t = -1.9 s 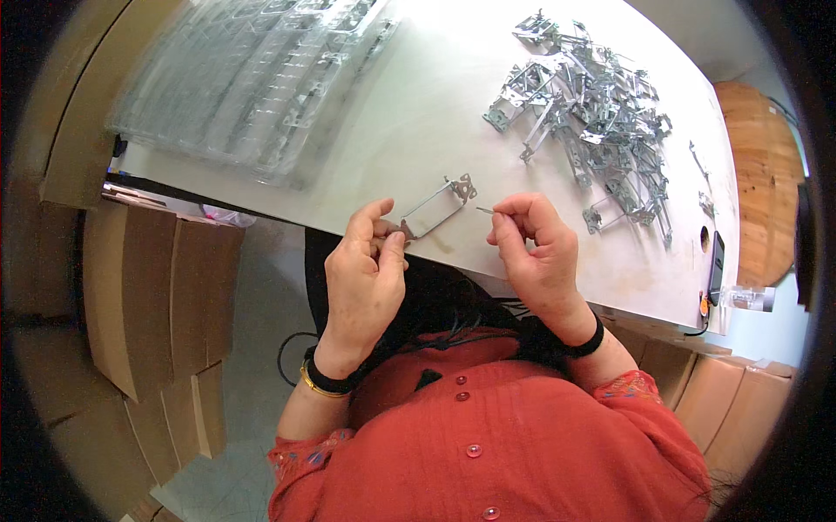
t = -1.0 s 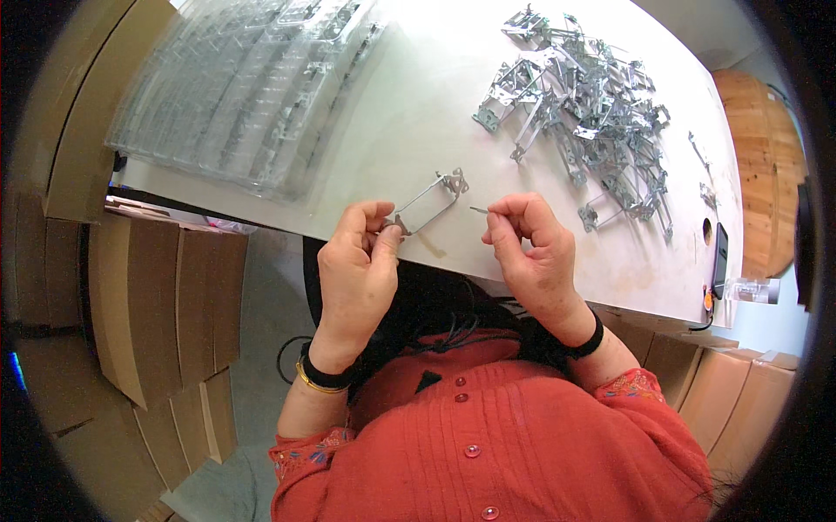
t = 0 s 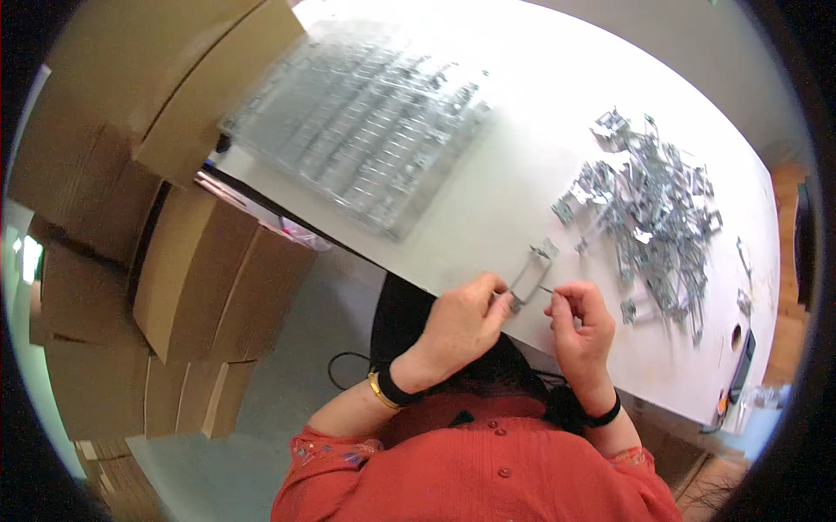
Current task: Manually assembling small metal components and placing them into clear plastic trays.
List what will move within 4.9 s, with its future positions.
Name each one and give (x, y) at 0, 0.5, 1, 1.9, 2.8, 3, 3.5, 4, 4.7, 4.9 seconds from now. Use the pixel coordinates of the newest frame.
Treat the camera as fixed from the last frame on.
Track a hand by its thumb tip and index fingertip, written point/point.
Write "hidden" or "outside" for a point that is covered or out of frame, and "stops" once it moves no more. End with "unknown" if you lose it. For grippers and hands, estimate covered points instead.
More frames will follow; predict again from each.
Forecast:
metal wire bracket with end plates: (529, 277) (543, 257) (549, 244) (527, 270) (473, 274) (486, 276) (487, 270) (492, 267) (453, 307) (365, 207)
thin metal pin tool: (547, 290) (564, 287) (568, 293) (572, 278) (554, 264) (558, 265) (560, 271) (560, 274) (562, 260) (550, 257)
left hand: (505, 296)/(501, 292) (536, 266)/(525, 252) (548, 256)/(529, 253) (522, 263)/(521, 254) (447, 288)/(464, 264) (449, 293)/(474, 267) (441, 281)/(464, 255) (470, 285)/(469, 275) (460, 292)/(455, 284) (366, 230)/(361, 226)
right hand: (557, 296)/(559, 293) (572, 294)/(574, 291) (576, 298)/(578, 296) (581, 287)/(583, 285) (565, 274)/(568, 267) (568, 276)/(572, 269) (568, 281)/(573, 274) (569, 282)/(572, 278) (571, 272)/(574, 267) (563, 265)/(567, 262)

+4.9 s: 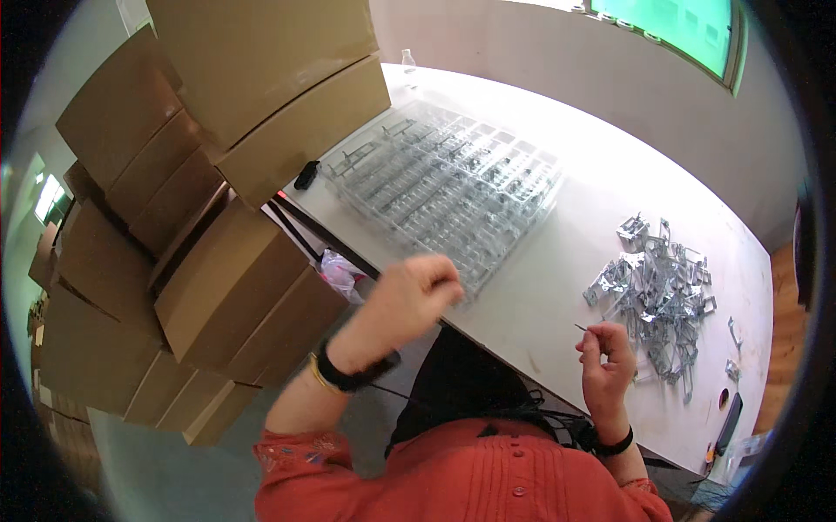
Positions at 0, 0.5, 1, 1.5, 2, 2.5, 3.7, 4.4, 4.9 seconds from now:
metal wire bracket with end plates: (456, 273) (361, 130) (386, 100) (404, 116) (411, 124) (411, 125) (412, 131) hidden hidden
thin metal pin tool: (580, 328) (569, 349) (573, 342) (566, 345) (565, 345) (565, 345) hidden (611, 392) (610, 392)
left hand: (456, 291)/(451, 287) (352, 142)/(347, 140) (374, 106)/(373, 102) (391, 114)/(393, 116) (392, 121)/(392, 117) (392, 120)/(393, 118) (596, 383)/(584, 386) (501, 329)/(491, 377) (490, 328)/(492, 386)
right hand: (589, 334)/(592, 332) (575, 351)/(576, 352) (580, 345)/(582, 345) (571, 353)/(575, 350) (573, 352)/(575, 350) (572, 351)/(575, 349) (613, 386)/(614, 385) (618, 396)/(621, 392) (616, 398)/(619, 393)

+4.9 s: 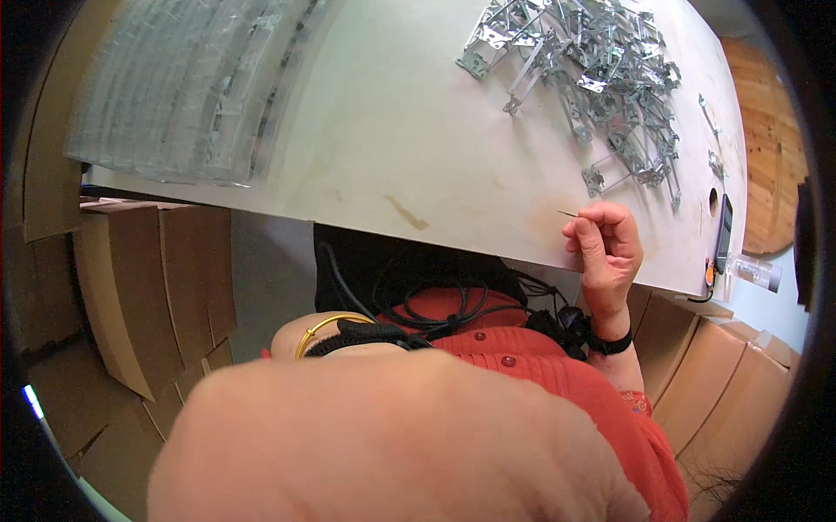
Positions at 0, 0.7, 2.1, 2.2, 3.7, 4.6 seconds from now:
thin metal pin tool: (568, 214) (577, 212) (566, 208) (570, 206) hidden (555, 167)
left hand: (88, 473)/(233, 479) (98, 326)/(300, 406) (68, 392)/(303, 490) unknown
right hand: (579, 222)/(583, 215) (588, 218)/(592, 212) (576, 215)/(581, 210) (577, 213)/(582, 208) (589, 194)/(591, 188) (565, 173)/(564, 165)

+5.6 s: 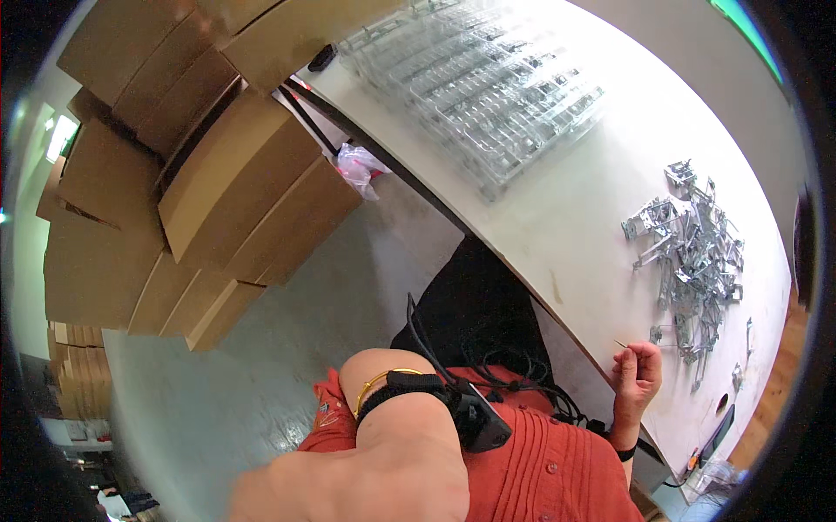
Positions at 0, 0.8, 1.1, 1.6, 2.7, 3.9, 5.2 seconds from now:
thin metal pin tool: (622, 345) (625, 340) (622, 340) (630, 329) (639, 344) (604, 345) (617, 345)
metal wire bracket with end plates: (649, 254) (649, 254) (649, 254) hidden hidden (640, 247) (565, 239)
left hand: outside (185, 342)/(263, 386) (290, 176)/(345, 250) (211, 365)/(294, 412) (179, 356)/(231, 394) (624, 257)/(613, 249) (554, 261)/(540, 240)
right hand: (628, 350)/(631, 348) (632, 346)/(634, 344) (630, 348)/(632, 347) (640, 340)/(643, 337) (643, 348)/(646, 343) (604, 356)/(613, 350) (624, 353)/(625, 348)

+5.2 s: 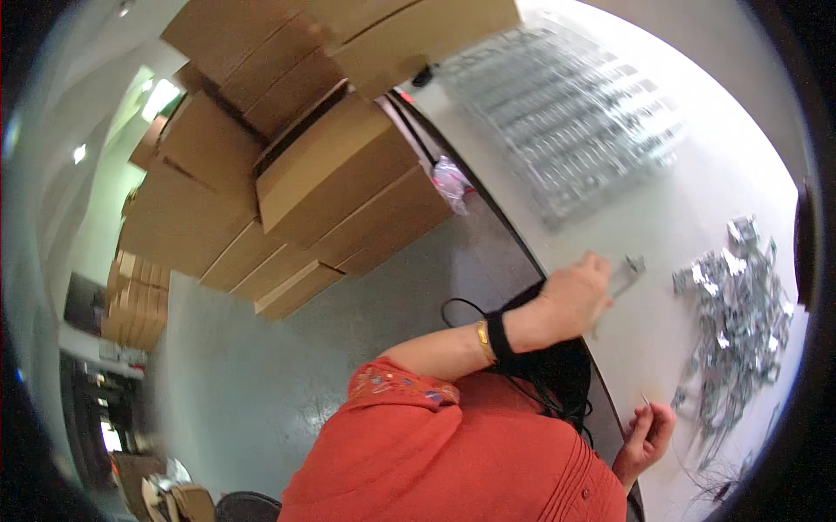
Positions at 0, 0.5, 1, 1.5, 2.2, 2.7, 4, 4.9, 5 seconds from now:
thin metal pin tool: (645, 401) (655, 386) (645, 388) (642, 364) (651, 336) (648, 337) (643, 332) (639, 338) (639, 338)
metal wire bracket with end plates: (619, 281) (620, 287) (610, 286) (618, 315) stops
left hand: (606, 301)/(597, 278) (586, 291)/(598, 269) (590, 275)/(592, 265) (604, 299)/(603, 291) stops
right hand: (649, 411)/(652, 406) (655, 398)/(658, 391) (648, 401)/(650, 399) (643, 376)/(648, 373) (648, 350)/(657, 343) (643, 349)/(649, 344) (639, 350)/(646, 339) (636, 355)/(643, 346) (634, 352)/(643, 345)

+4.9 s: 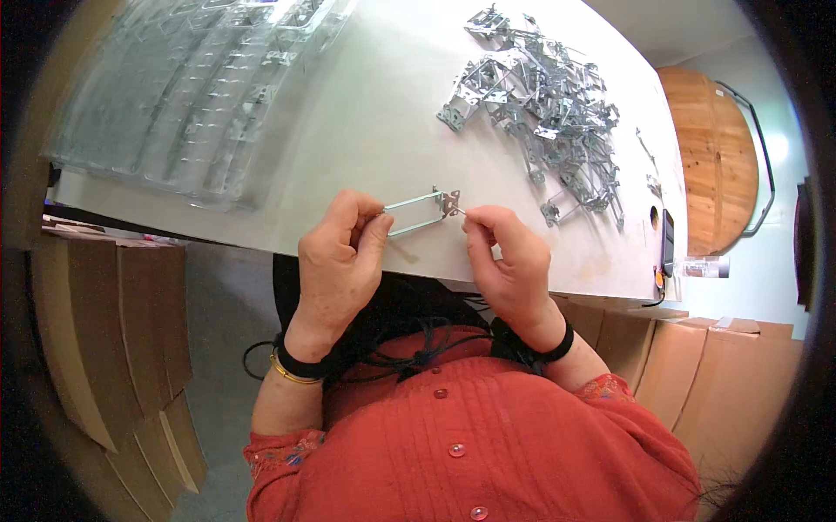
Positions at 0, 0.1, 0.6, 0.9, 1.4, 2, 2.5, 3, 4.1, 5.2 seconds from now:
thin metal pin tool: (461, 211) (461, 212) (461, 210) (463, 207) (462, 205) (461, 206) (460, 211) (455, 212) (460, 213) (495, 226)
left hand: (386, 219)/(378, 216) (385, 217)/(377, 215) (387, 218)/(379, 216) (385, 217)/(377, 214) (386, 217)/(377, 215) (384, 217)/(376, 219) (385, 217)/(375, 218) (386, 218)/(377, 217) (383, 216)/(375, 217) (393, 208)/(376, 198)
right hand: (473, 228)/(474, 216) (468, 227)/(472, 215) (474, 221)/(475, 212) (473, 219)/(477, 212) (473, 217)/(476, 210) (471, 215)/(473, 211) (472, 220)/(473, 216) (464, 225)/(466, 219) (471, 220)/(471, 213) (508, 234)/(507, 231)

